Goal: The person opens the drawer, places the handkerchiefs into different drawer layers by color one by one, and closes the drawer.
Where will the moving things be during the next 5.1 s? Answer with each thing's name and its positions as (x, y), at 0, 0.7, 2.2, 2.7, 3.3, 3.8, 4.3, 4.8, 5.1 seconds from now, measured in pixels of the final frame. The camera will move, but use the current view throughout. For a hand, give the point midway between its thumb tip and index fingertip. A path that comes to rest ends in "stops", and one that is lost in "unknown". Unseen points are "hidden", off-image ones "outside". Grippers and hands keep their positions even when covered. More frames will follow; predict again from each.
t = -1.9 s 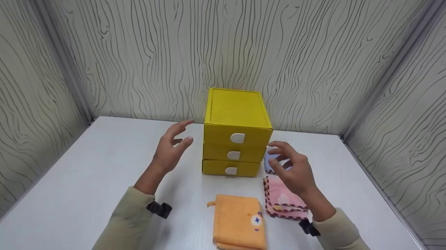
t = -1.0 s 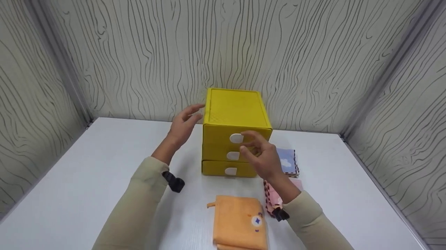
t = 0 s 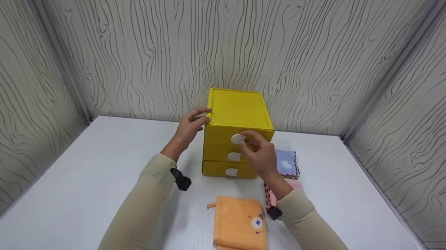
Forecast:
yellow drawer with white handle: (236, 136) (236, 137) (240, 147) (241, 150) (242, 154) stops
right hand: (246, 144) (247, 146) (249, 171) (251, 177) (252, 185) (252, 191) (254, 194) (255, 225) (256, 238)

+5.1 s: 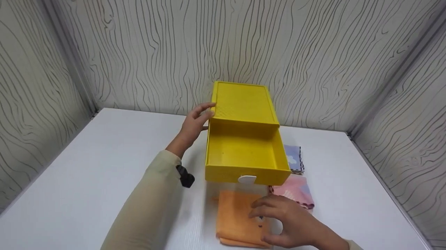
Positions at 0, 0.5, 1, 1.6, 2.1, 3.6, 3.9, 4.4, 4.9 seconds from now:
orange folded handkerchief: (242, 219) (242, 219) (242, 219) (242, 217) (242, 217) (243, 217) (248, 223) (257, 215) (260, 182)
right hand: (259, 232) (263, 243) (260, 248) (262, 246) (262, 243) (263, 226) (270, 222) (279, 207) (286, 172)

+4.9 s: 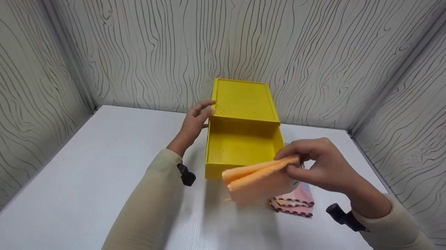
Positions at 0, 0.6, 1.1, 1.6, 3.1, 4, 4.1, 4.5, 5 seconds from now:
orange folded handkerchief: (260, 181) (264, 137) (255, 120) (245, 123) (239, 136) (239, 142) stops
right hand: (287, 171) (294, 121) (279, 109) (267, 115) (257, 136) (256, 159) (258, 158) (262, 158) (269, 168)

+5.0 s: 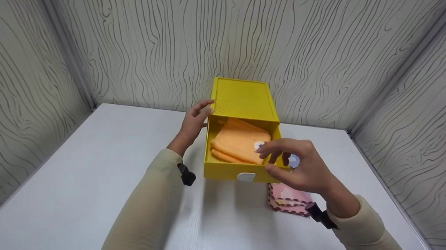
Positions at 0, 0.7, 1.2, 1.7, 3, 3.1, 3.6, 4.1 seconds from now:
yellow drawer with white handle: (244, 167) (244, 167) (244, 167) (242, 166) (242, 159) (242, 157) (240, 147) (239, 138)
right hand: (267, 167) (259, 189) (253, 190) (252, 186) (254, 174) (253, 172) (251, 162) (249, 149)

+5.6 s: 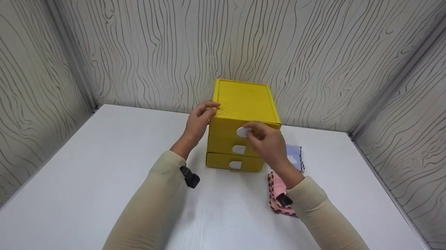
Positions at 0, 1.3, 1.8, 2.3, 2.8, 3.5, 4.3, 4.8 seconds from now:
yellow drawer with white handle: (236, 147) (236, 147) (234, 147) (234, 146) (235, 151) (238, 154) (240, 162) (240, 167)
right hand: (250, 135) (246, 157) (244, 154) (245, 153) (244, 160) (245, 170) (246, 187) (245, 197)

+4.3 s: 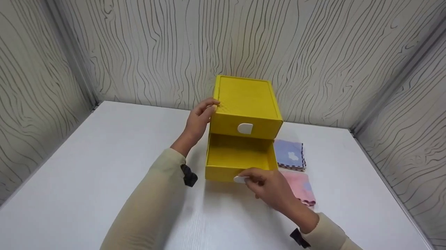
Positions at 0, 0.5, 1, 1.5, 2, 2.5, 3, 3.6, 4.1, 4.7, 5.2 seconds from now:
yellow drawer with white handle: (241, 159) (241, 164) (240, 168) stops
right hand: (248, 184) (247, 194) (247, 202) (247, 207) (249, 210) (276, 193) (290, 185) (281, 195) (277, 201) stops

